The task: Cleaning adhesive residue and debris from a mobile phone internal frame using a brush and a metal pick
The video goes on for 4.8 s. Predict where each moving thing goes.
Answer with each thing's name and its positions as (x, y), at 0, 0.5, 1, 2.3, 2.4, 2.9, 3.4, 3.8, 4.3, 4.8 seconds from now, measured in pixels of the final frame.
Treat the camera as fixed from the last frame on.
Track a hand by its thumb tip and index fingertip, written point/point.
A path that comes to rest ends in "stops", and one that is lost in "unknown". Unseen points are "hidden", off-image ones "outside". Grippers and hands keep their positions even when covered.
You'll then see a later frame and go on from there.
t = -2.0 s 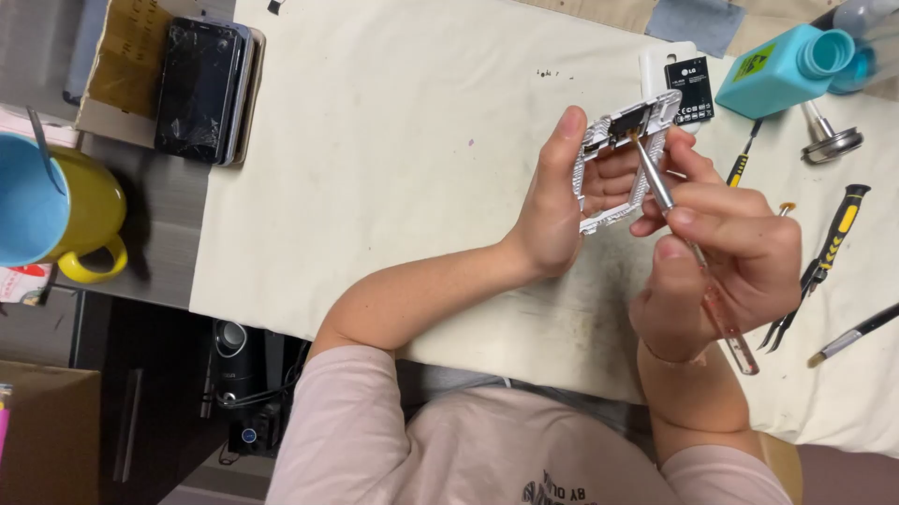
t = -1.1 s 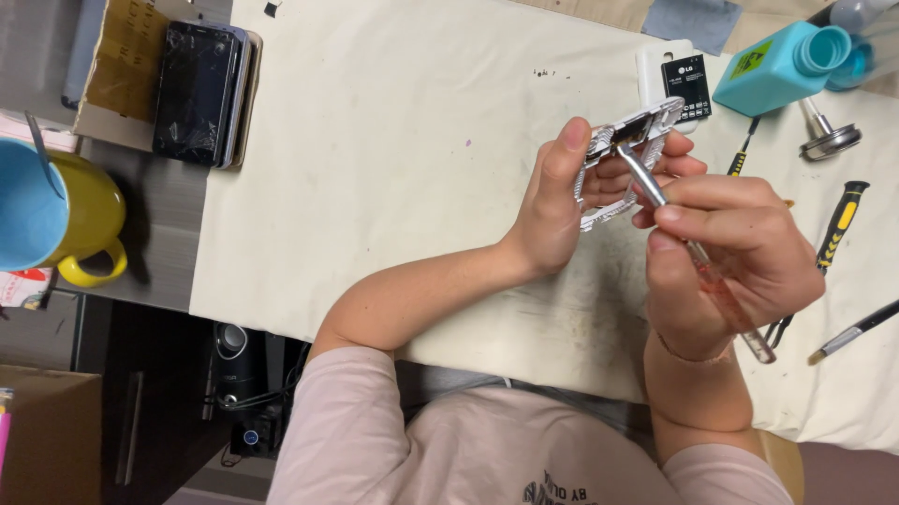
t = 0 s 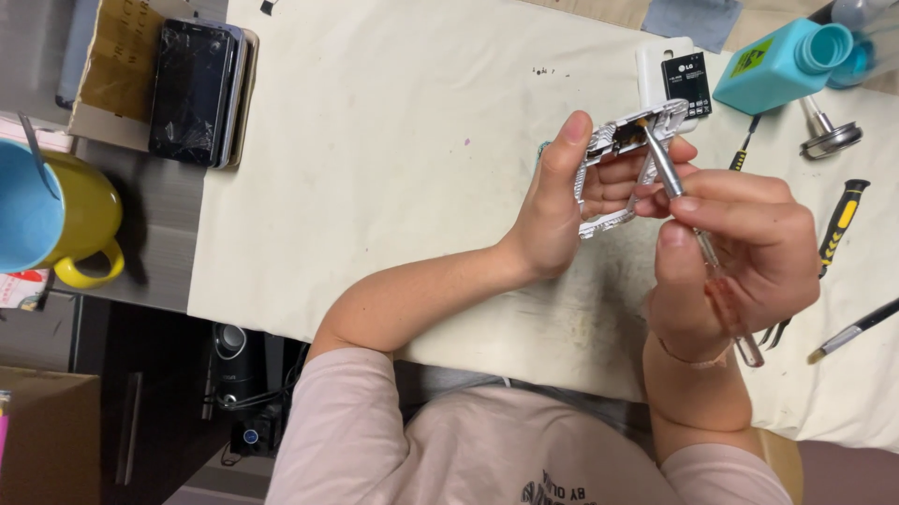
white phone internal frame: (625, 163) (628, 169) (631, 172) (626, 173) (630, 172) (638, 176) (636, 170) (631, 168) (615, 159) (609, 150)
small brush with clear pink handle: (701, 241) (717, 243) (743, 264) (744, 248) (736, 253) (761, 256) (760, 258) (755, 255) (732, 264) (715, 255)
left hand: (581, 114)/(682, 148) (589, 105)/(691, 157) (593, 114)/(690, 165) (591, 114)/(683, 167) (593, 115)/(687, 171) (611, 118)/(693, 173) (607, 113)/(690, 170) (601, 111)/(689, 165) (578, 97)/(677, 153) (564, 86)/(673, 141)
right hand: (680, 216)/(692, 208) (699, 214)/(710, 213) (733, 219)/(735, 212) (721, 211)/(734, 212) (717, 215)/(729, 218) (738, 215)/(747, 215) (741, 211)/(746, 215) (735, 209)/(745, 216) (704, 219)/(712, 224) (691, 217)/(693, 218)

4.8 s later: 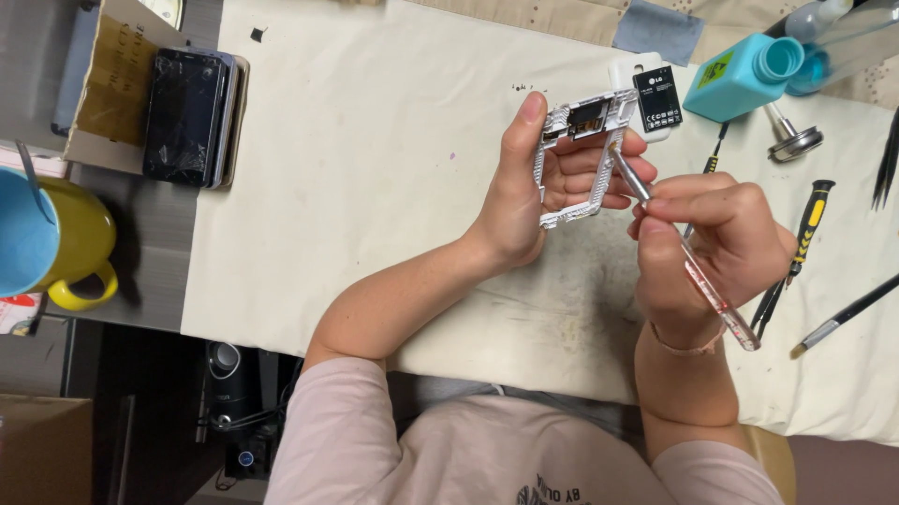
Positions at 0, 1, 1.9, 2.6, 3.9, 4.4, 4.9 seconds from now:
white phone internal frame: (582, 154) (572, 145) (551, 133) (524, 120) (492, 121) (514, 114) (555, 132)
small brush with clear pink handle: (684, 248) (661, 232) (664, 245) (671, 254) (598, 279) (586, 291) (583, 266)
left hand: (535, 96)/(641, 144) (527, 87)/(635, 137) (493, 75)/(618, 120) (453, 70)/(599, 95) (406, 82)/(554, 87) (433, 67)/(574, 89) (493, 60)/(623, 117)
right hand: (660, 213)/(662, 214) (637, 204)/(651, 161) (634, 210)/(624, 194) (631, 218)/(616, 210) (575, 251)/(556, 244) (565, 267)/(547, 254) (564, 247)/(556, 229)

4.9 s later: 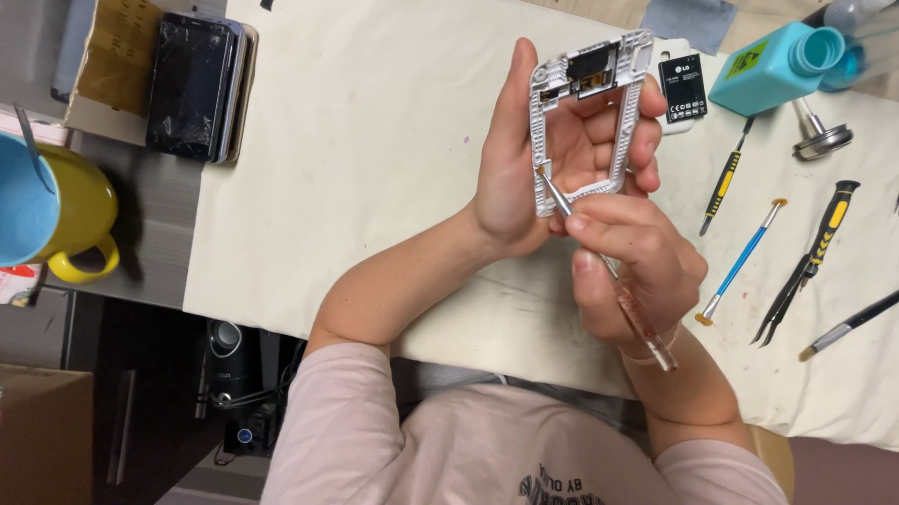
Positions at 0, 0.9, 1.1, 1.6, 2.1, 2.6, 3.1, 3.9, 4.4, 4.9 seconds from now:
white phone internal frame: (584, 123) (559, 101) (568, 97) (548, 91) (549, 89) (549, 88) (541, 95) (528, 92) (510, 102) (512, 117)
small brush with clear pink handle: (607, 267) (641, 262) stops
blue double-ended brush: (742, 261) (764, 249) (760, 259) hidden hidden hidden hidden hidden (717, 239) (679, 268)
left hand: (523, 43)/(659, 110) (488, 28)/(606, 59) (491, 20)/(621, 43) (471, 11)/(613, 28) (483, 9)/(618, 29) (484, 12)/(610, 30) (463, 32)/(586, 30) (442, 41)/(562, 21) (412, 69)/(542, 32) (419, 75)/(556, 52)
right hand: (587, 246)/(579, 226) (725, 263)/(746, 281) (751, 274)/(747, 293) unknown

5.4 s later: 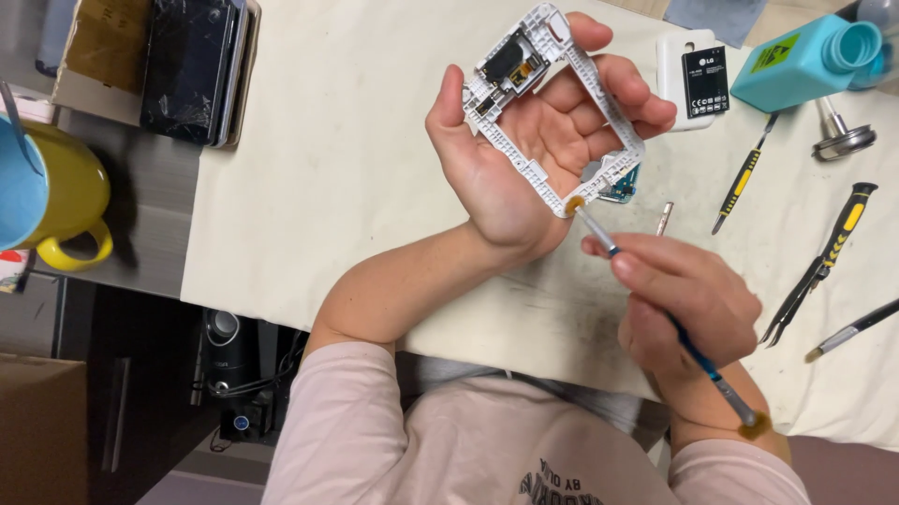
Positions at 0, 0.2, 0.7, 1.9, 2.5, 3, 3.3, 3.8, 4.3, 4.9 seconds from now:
white phone internal frame: (555, 112) (555, 113) (654, 158) (654, 172) (662, 179) (667, 186) (669, 188) (672, 193) (656, 178) (664, 183)
blue double-ended brush: (667, 317) (698, 305) (725, 338) (742, 296) (720, 286) (722, 280) (724, 277) (743, 291) (725, 286) (748, 292)
left hand: (460, 71)/(599, 43) (457, 68)/(605, 41) (638, 61)/(750, 138) (641, 81)/(737, 168) (602, 95)/(728, 178) (648, 109)/(721, 183) (655, 114)/(731, 181) (659, 125)/(731, 187) (625, 107)/(725, 168) (640, 123)/(721, 178)
right hand: (660, 274)/(619, 269) (687, 269)/(656, 260) (682, 269)/(640, 286) (700, 264)/(670, 247) (702, 258)/(677, 244) (712, 254)/(687, 237) (716, 256)/(701, 234) (734, 266)/(715, 240) (714, 258)/(693, 244) (746, 257)/(718, 243)

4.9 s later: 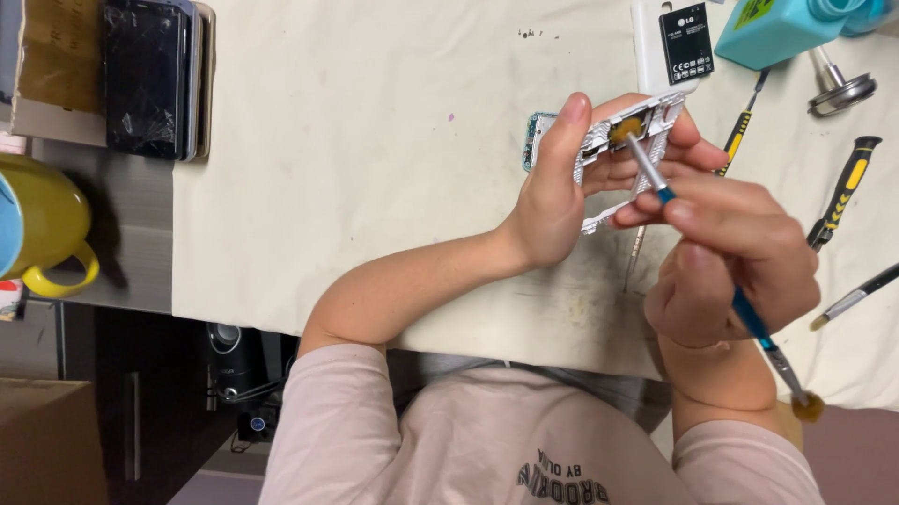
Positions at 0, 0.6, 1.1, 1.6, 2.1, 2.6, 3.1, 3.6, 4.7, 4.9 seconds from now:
white phone internal frame: (624, 157) (626, 157) (616, 154) (622, 161) (633, 166) (628, 168) (627, 168) (609, 158) (579, 139) (572, 131)
blue double-ended brush: (716, 268) (709, 268) (712, 261) (757, 279) (743, 270) (736, 262) (757, 259) (731, 270) (713, 290) (710, 290)
left hand: (588, 95)/(686, 146) (590, 100)/(689, 148) (577, 84)/(703, 100) (576, 96)/(694, 103) (590, 102)/(672, 127) (583, 99)/(664, 124) (579, 88)/(672, 126) (555, 72)/(636, 125) (505, 50)/(610, 95) (491, 46)/(609, 84)
right hand: (712, 230)/(684, 217) (709, 236)/(681, 223) (712, 231)/(683, 206) (749, 243)/(729, 220) (741, 232)/(720, 216) (742, 242)/(720, 217) (752, 234)/(739, 212) (738, 231)/(709, 215) (701, 243)/(668, 236) (702, 243)/(671, 233)

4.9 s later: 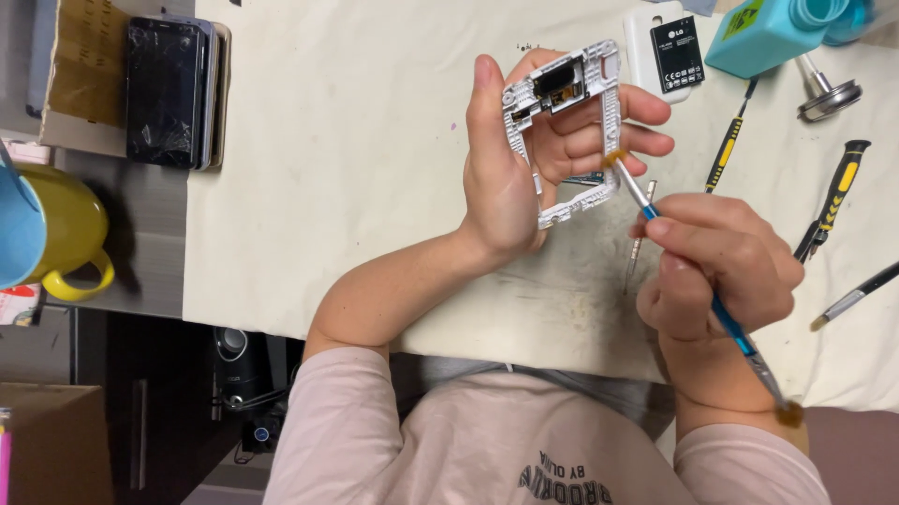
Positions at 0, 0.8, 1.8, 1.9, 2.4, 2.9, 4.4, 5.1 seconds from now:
white phone internal frame: (565, 135) (540, 115) (574, 123) (568, 118) (536, 97) (514, 98) (584, 128) (612, 167)
blue double-ended brush: (702, 286) (696, 306) (737, 256) stops
long black paintbrush: (867, 286) (867, 286) outside outside (811, 220) (755, 265) (762, 219) (743, 293)
left hand: (489, 58)/(598, 91) (444, 55)/(577, 54) (496, 58)/(622, 47) (477, 58)/(611, 39) (434, 49)/(582, 6) (405, 89)/(553, 8) (532, 28)/(666, 87) (611, 63)/(719, 122)
right hand: (691, 239)/(662, 231) (670, 251)/(642, 248) (868, 276)/(858, 309) (885, 256)/(873, 284) (687, 138)/(711, 158) (622, 183)/(608, 228) (689, 175)/(702, 191) (654, 219)/(633, 216)

